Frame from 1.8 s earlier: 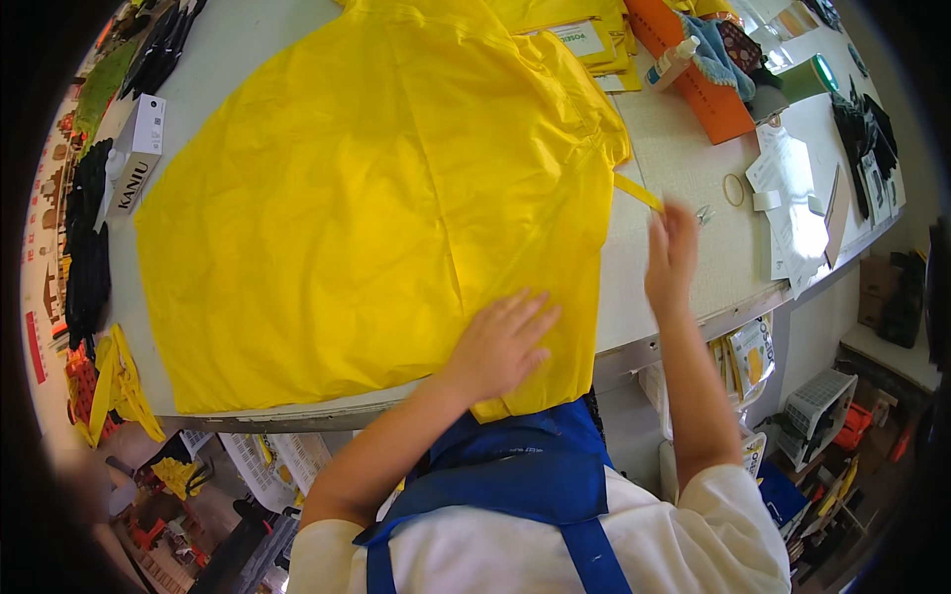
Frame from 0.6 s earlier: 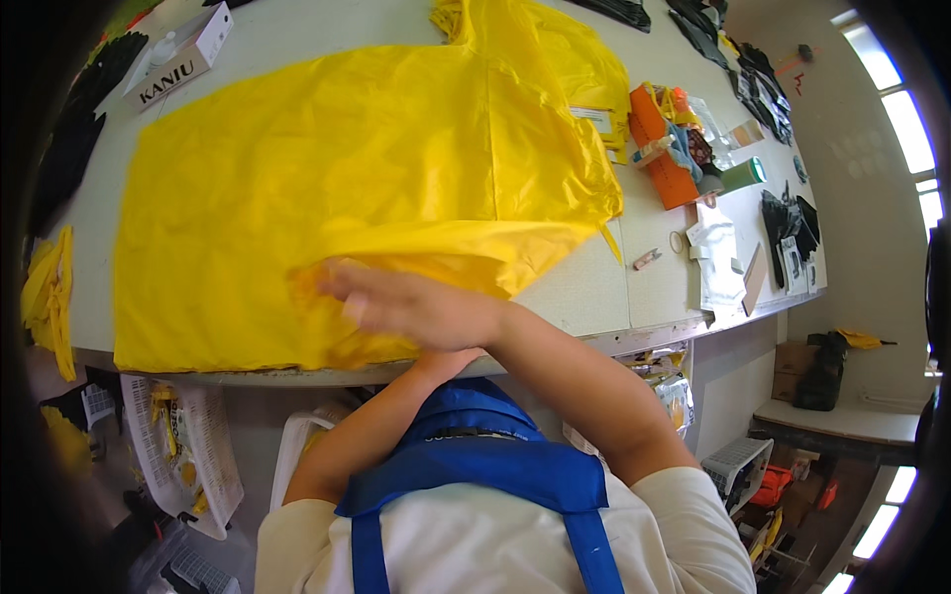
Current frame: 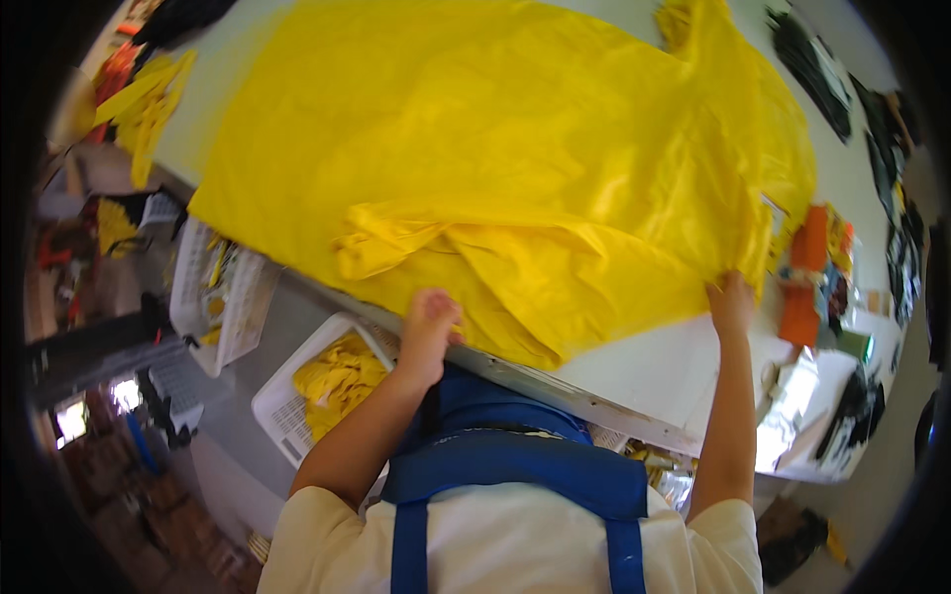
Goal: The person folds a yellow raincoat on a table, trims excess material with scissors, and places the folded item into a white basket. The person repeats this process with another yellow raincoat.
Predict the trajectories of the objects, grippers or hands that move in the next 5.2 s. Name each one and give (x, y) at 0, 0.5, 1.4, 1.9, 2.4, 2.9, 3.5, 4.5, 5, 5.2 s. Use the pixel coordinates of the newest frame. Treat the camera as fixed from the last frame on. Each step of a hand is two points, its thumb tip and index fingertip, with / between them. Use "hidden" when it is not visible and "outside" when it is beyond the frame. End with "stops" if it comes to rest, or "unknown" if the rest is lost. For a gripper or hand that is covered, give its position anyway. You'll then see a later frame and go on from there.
yellow raincoat: (498, 171) (403, 156) (454, 143) (627, 187) (654, 197) (660, 206) (638, 189) (630, 198) (646, 194) (644, 199)
small thread scissors: (773, 380) (773, 380) (773, 380) (773, 380) (773, 380) (723, 389) (739, 391) (693, 351) stops
left hand: (449, 306)/(440, 295) (350, 183)/(366, 176) (539, 203)/(565, 181) (670, 290)/(666, 223) (665, 288)/(677, 270) (669, 291)/(680, 270) (658, 290)/(664, 249) (666, 328)/(668, 278) (665, 340)/(669, 286) (664, 346)/(670, 296)
right hand: (713, 285)/(723, 280) (448, 247)/(461, 225) (660, 286)/(656, 268) (675, 307)/(702, 297) (731, 333)/(731, 331) (738, 380)/(740, 383) (736, 394)/(742, 400) (670, 361)/(701, 360) stops

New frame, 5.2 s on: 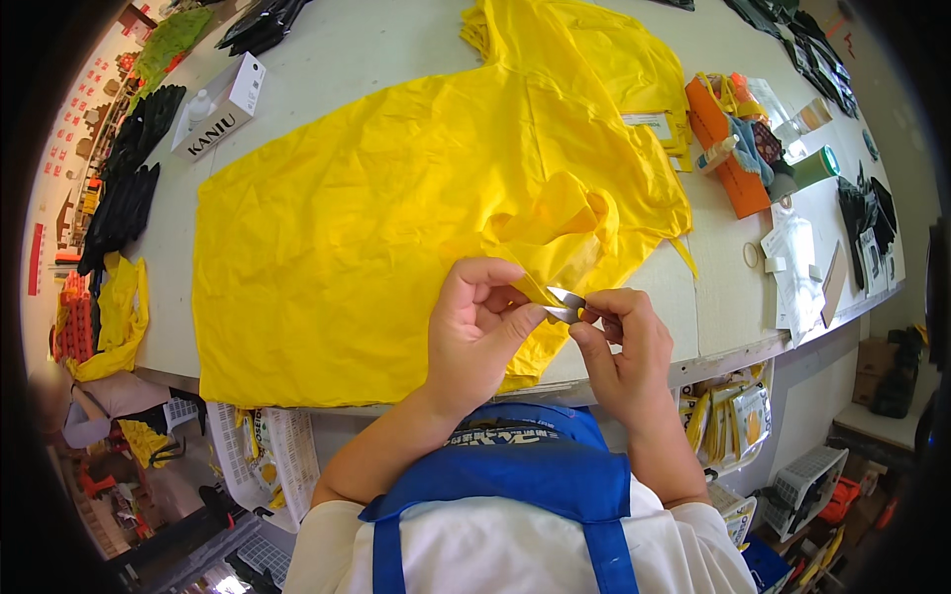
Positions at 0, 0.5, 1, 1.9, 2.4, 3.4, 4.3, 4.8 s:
yellow raincoat: (441, 223) (437, 226) (432, 229) (433, 227) (423, 231) (405, 241) (395, 253) (398, 254)
small thread scissors: (574, 307) (632, 290) (570, 308) (715, 259) (800, 196) (552, 342) (569, 350) (573, 327)
left hand: (539, 315)/(512, 275) (514, 292)/(495, 225) (514, 308)/(486, 224) (388, 273)/(401, 222) (481, 376)/(485, 332) (468, 366)/(478, 313) (482, 382)/(505, 324) (487, 377)/(502, 320)
right hand: (568, 327)/(592, 303) (618, 308)/(627, 280) (561, 305)/(560, 294) (702, 258)/(687, 260) (789, 199)/(766, 179) (535, 361)/(547, 335) (532, 359)/(536, 348) (576, 344)/(585, 309)

